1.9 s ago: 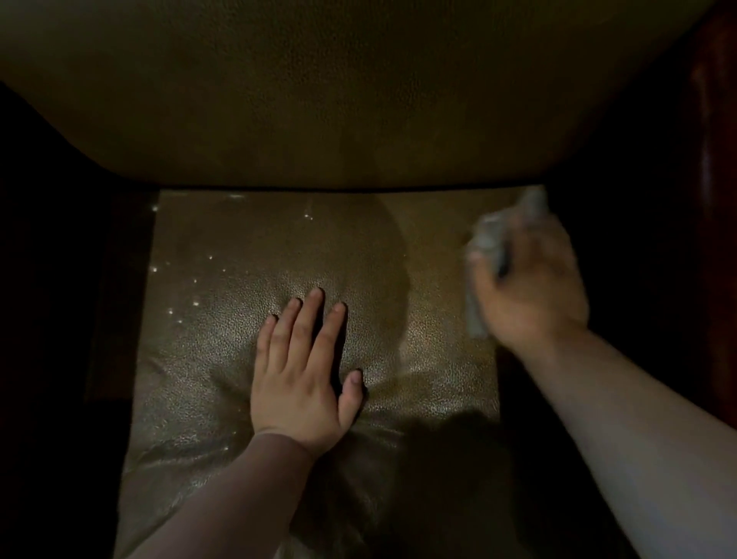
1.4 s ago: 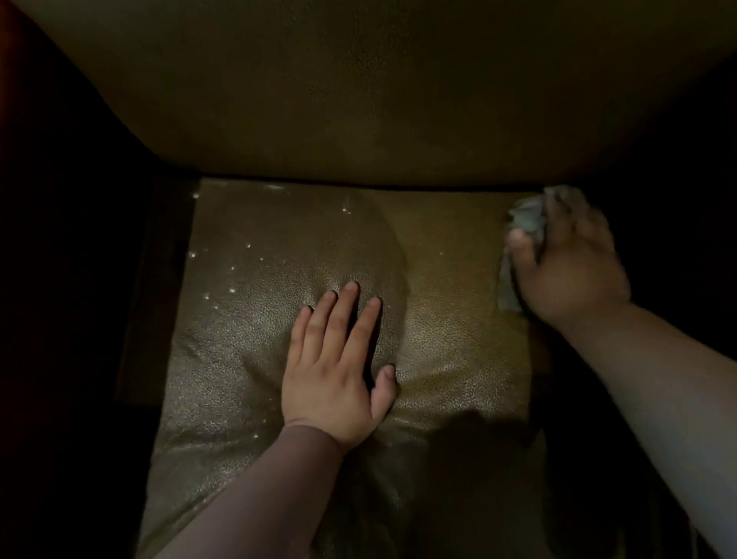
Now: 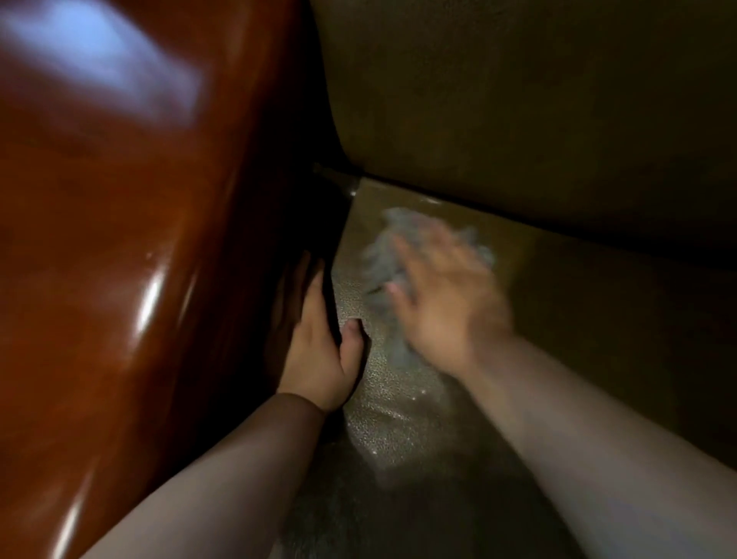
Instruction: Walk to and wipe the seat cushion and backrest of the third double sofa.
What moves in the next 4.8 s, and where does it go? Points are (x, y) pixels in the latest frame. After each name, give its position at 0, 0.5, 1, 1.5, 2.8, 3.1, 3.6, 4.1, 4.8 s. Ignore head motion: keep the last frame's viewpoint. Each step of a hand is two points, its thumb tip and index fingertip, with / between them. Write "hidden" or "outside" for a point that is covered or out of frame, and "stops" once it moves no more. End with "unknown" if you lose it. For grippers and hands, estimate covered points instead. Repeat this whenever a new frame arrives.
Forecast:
gray cleaning cloth: (412, 263) (449, 270) (386, 229) (371, 237) (401, 422) (483, 335) (541, 394) (516, 390) (313, 443)
left hand: (349, 311)/(315, 264) (353, 312)/(318, 261) (353, 310)/(315, 262) (352, 312)/(315, 261) (312, 479)/(281, 404) (303, 513)/(268, 435) (303, 514)/(270, 436) (302, 512)/(266, 436) (299, 521)/(247, 445)
right hand: (397, 279)/(406, 233) (428, 285)/(442, 232) (371, 239)/(376, 201) (352, 252)/(349, 206) (381, 448)/(383, 380) (455, 343)/(483, 291) (511, 408)/(558, 349) (478, 403)/(528, 347) (282, 501)/(283, 437)

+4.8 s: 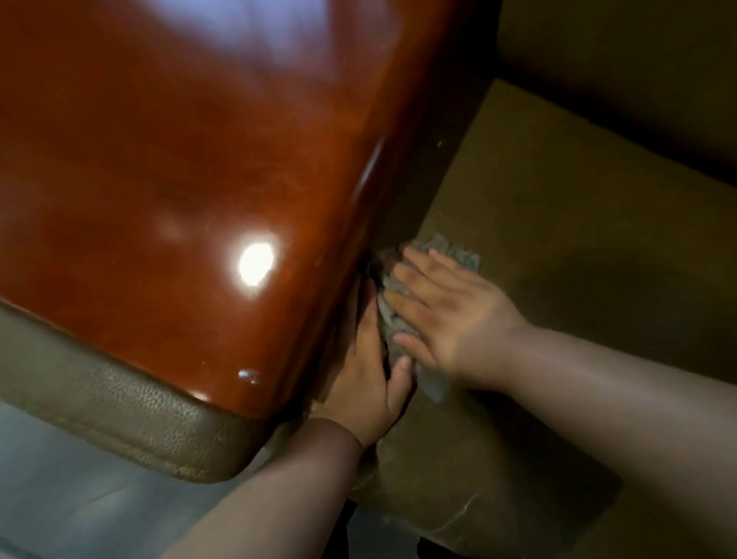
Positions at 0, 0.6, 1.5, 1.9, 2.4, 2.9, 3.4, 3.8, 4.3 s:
gray cleaning cloth: (424, 294) (423, 288) (391, 333) (426, 392) outside hidden hidden hidden hidden
left hand: (408, 349)/(371, 281) (409, 351)/(364, 287) (378, 406)/(348, 348) (388, 405)/(356, 332) (530, 376)/(456, 308) unknown
right hand: (395, 331)/(391, 291) (420, 327)/(406, 292) (383, 377)/(376, 335) (429, 429)/(404, 371) outside unknown

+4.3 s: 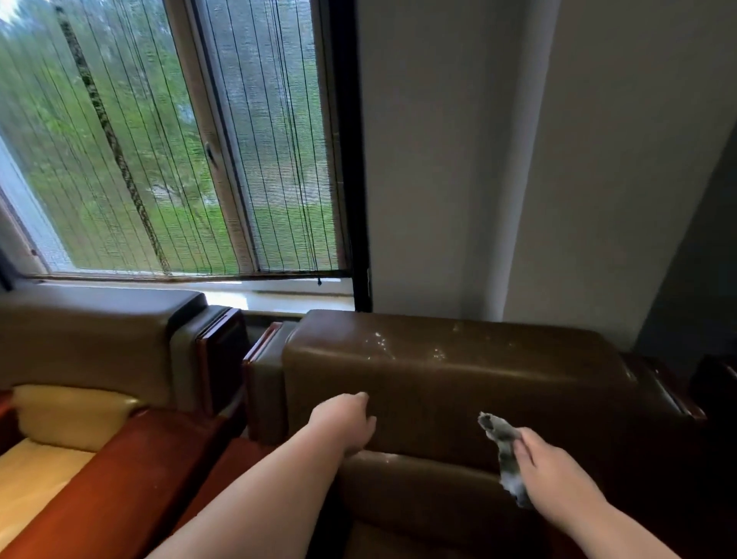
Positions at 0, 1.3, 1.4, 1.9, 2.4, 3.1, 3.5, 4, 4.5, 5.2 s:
gray cleaning cloth: (506, 452) (317, 334) (317, 324) (320, 323) (316, 315) (302, 331) (304, 339) (330, 341) (345, 330) (398, 327)
left hand: (374, 414)/(364, 395) (303, 331)/(301, 319) (304, 332)/(302, 318) (299, 333)/(302, 317) (287, 333)/(290, 329) (288, 335)/(289, 334) (288, 335)/(288, 336) (316, 315)/(312, 312) (337, 322)/(338, 315) (336, 324)/(337, 317)
right hand: (515, 439)/(505, 441) (310, 338)/(313, 324) (312, 323)/(315, 310) (313, 324)/(316, 312) (303, 316)/(314, 303) (297, 337)/(298, 319) (300, 348)/(298, 328) (329, 344)/(328, 327) (339, 329)/(341, 316) (390, 325)/(402, 315)

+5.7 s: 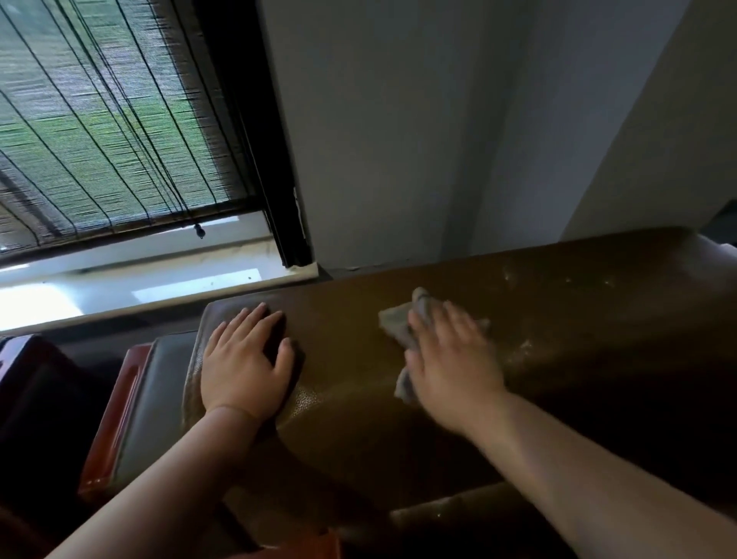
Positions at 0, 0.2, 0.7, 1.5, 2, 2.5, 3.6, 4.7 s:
gray cleaning cloth: (415, 334) (416, 352) (458, 335) (425, 293) (438, 318) (487, 334) (584, 283) (683, 250)
left hand: (289, 336)/(278, 312) (289, 336)/(278, 311) (404, 309)/(381, 283) (416, 316)/(394, 284) (418, 316)/(395, 283) (415, 314)/(393, 283) (553, 295)/(519, 260) (546, 298)/(512, 267)
right hand: (409, 342)/(414, 304) (416, 365)/(410, 323) (457, 340)/(452, 302) (424, 293)/(416, 267) (442, 323)/(432, 291) (491, 339)/(480, 301) (589, 283)/(576, 257) (688, 248)/(681, 239)

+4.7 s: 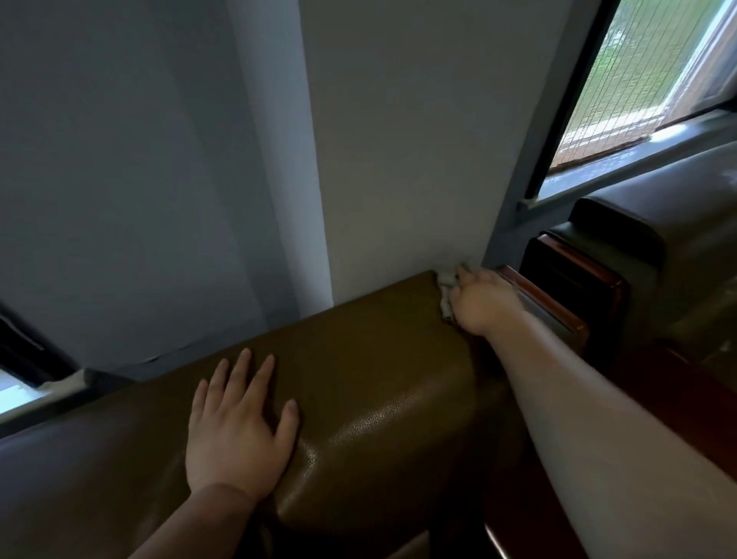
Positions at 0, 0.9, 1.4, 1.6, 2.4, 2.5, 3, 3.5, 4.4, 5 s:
gray cleaning cloth: (451, 293) (470, 341) (502, 387) (432, 438) (538, 388) (496, 438) (491, 458) (509, 461) (481, 405) (434, 450)
left hand: (294, 396)/(271, 356) (293, 394)/(270, 354) (297, 396)/(273, 352) (335, 398)/(337, 359) (450, 399)/(459, 349) (451, 400)/(458, 348) (453, 397)/(456, 345) (452, 398)/(457, 347) (404, 398)/(433, 370) (341, 449)/(361, 395)
right hand: (451, 292)/(452, 279) (459, 351)/(479, 324) (481, 392)/(526, 373) (400, 446)/(462, 427) (523, 392)/(540, 385) (464, 435)/(492, 425) (477, 449)/(500, 446) (503, 446)/(515, 453) (473, 414)/(496, 410) (409, 436)/(455, 447)

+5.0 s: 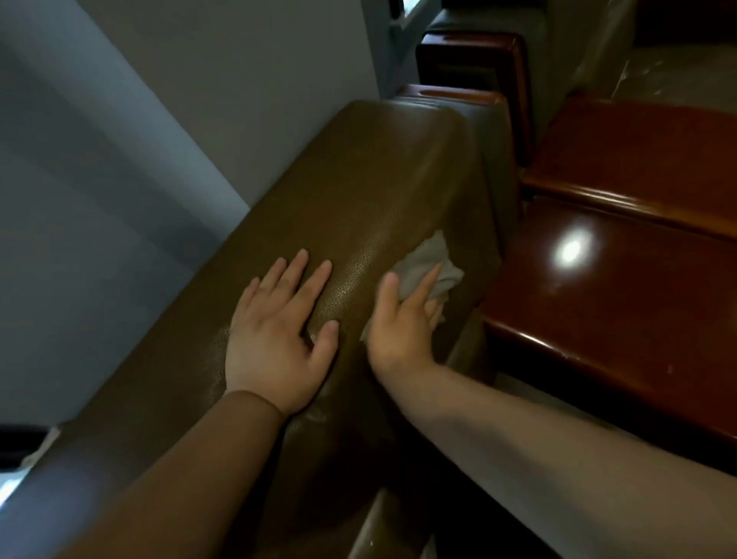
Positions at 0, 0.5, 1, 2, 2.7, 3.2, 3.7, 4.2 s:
gray cleaning cloth: (419, 274) (408, 347) (419, 353) (383, 403) (374, 384) (377, 463) (296, 509) outside
left hand: (332, 318)/(325, 265) (341, 315)/(326, 260) (319, 392)/(296, 327) (318, 385)/(289, 328) (252, 446)/(269, 380) (203, 536)/(197, 456) (173, 543)/(184, 462) outside/(150, 514)
right hand: (390, 274)/(437, 263) (391, 341)/(425, 335) (401, 346)/(431, 339) (355, 412)/(395, 393) (351, 388)/(397, 367) (358, 474)/(399, 440) (261, 537)/(329, 482) outside

